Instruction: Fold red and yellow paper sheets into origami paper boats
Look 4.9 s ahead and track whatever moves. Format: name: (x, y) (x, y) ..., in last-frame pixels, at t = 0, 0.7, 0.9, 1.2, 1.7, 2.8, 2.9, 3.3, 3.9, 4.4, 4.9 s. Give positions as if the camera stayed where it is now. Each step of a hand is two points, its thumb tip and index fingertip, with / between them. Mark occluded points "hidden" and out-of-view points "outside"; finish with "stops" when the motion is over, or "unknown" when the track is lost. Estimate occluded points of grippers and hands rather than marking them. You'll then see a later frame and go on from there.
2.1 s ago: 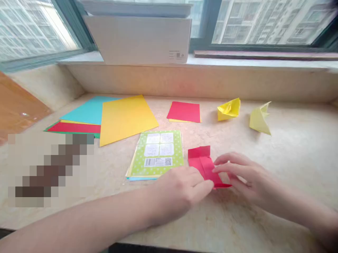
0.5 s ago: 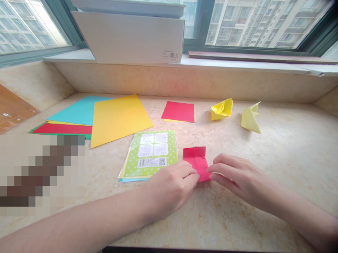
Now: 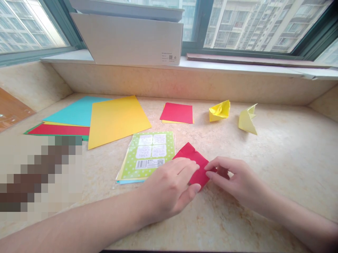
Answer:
red paper sheet being folded: (193, 163) (197, 168) (196, 168) (201, 170) (201, 172) (200, 177) (199, 177) (198, 169) (201, 170) (200, 172) (197, 172)
left hand: (198, 188)/(201, 171) (205, 196)/(199, 172) (209, 206)/(200, 171) (210, 221)/(204, 179) (210, 224)/(204, 171) (203, 215)/(198, 179) (198, 201)/(197, 181) (195, 183)/(195, 176) (203, 192)/(192, 183) (196, 189)/(193, 185) (198, 175)/(198, 165)
right hand: (208, 173)/(204, 174) (210, 164)/(212, 181) (206, 167)/(211, 180) (210, 166)/(201, 155) (206, 167)/(198, 156) (220, 198)/(209, 191) unknown

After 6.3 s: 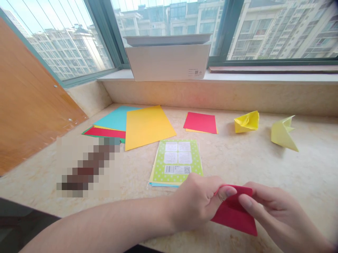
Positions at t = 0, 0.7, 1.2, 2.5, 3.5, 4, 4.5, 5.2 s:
red paper sheet being folded: (235, 209) (232, 205) (230, 201) (264, 154) (254, 164) (247, 182) (257, 203) (255, 196)
green polka-dot origami paper pack: (177, 162) (177, 162) (177, 162) (178, 162) (197, 161) stops
left hand: (233, 191)/(221, 208) (230, 188)/(219, 201) (232, 191)/(226, 194) (191, 177)/(191, 168) (228, 177)/(224, 163) (239, 186)/(241, 167) (245, 201)/(257, 197) (248, 205)/(263, 179)
right hand: (236, 195)/(235, 213) (233, 198)/(218, 193) (230, 190)/(224, 196) (269, 156)/(257, 152) (257, 163)/(245, 159) (250, 180)/(238, 176) (259, 191)/(261, 197) (269, 200)/(253, 175)

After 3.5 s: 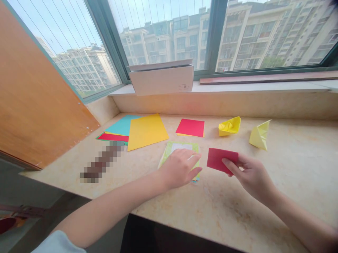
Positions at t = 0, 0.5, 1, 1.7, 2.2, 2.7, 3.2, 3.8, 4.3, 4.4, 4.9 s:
red paper sheet being folded: (222, 160) (214, 174) (216, 187) (214, 182) (214, 186) (215, 189) (216, 182) (218, 181) (218, 185) stops
left hand: (201, 170)/(201, 160) (207, 176)/(211, 163) (206, 185)/(216, 182) (208, 188)/(217, 169) (205, 185)/(214, 172) (209, 188)/(215, 179) (208, 187)/(208, 159) (211, 199)/(211, 189) (214, 213)/(209, 204) (215, 215)/(211, 205) (214, 214)/(212, 206)
right hand: (222, 159)/(217, 157) (216, 172)/(211, 170) (220, 180)/(222, 184) (228, 186)/(215, 167) (226, 205)/(213, 173) (229, 182)/(221, 181) (223, 170)/(219, 178) (222, 166)/(220, 161) (224, 165)/(222, 159) stops

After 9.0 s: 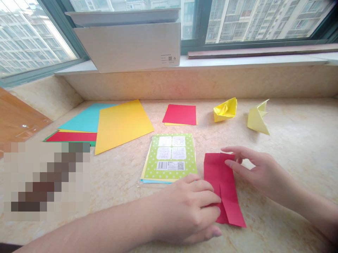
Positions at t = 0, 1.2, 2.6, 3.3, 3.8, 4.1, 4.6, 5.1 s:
red paper sheet being folded: (222, 189) (223, 189) (215, 175) (216, 176) (217, 175) (217, 175) (217, 175) (219, 169)
left hand: (225, 237)/(216, 216) (224, 232)/(216, 216) (222, 221)/(218, 201) (211, 186)/(217, 171) (207, 184)/(217, 166) (207, 183)/(218, 166) (208, 185)/(217, 168) (214, 189)/(220, 173)
right hand: (226, 160)/(222, 152) (227, 160)/(222, 152) (226, 206)/(240, 199) (232, 188)/(225, 190) (227, 178)/(226, 185) (228, 175)/(226, 179) (225, 173)/(230, 183) (237, 175)/(233, 177)

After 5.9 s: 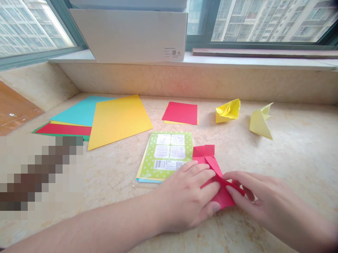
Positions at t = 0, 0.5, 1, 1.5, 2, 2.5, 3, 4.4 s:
red paper sheet being folded: (215, 177) (217, 178) (217, 179) (216, 180) (211, 171) (210, 167) (211, 166) (210, 163)
left hand: (223, 209)/(220, 189) (226, 222)/(217, 192) (218, 217)/(208, 202) (209, 216)/(204, 196) (204, 187)/(200, 191) (202, 180)/(202, 182) (201, 177)/(209, 167) (200, 175)/(205, 169)
right hand: (232, 187)/(223, 187) (232, 188)/(217, 173) (241, 200)/(222, 196) (243, 212)/(225, 206) (230, 195)/(226, 199) (227, 181)/(229, 191) (223, 175)/(222, 178) (226, 177)/(229, 182)

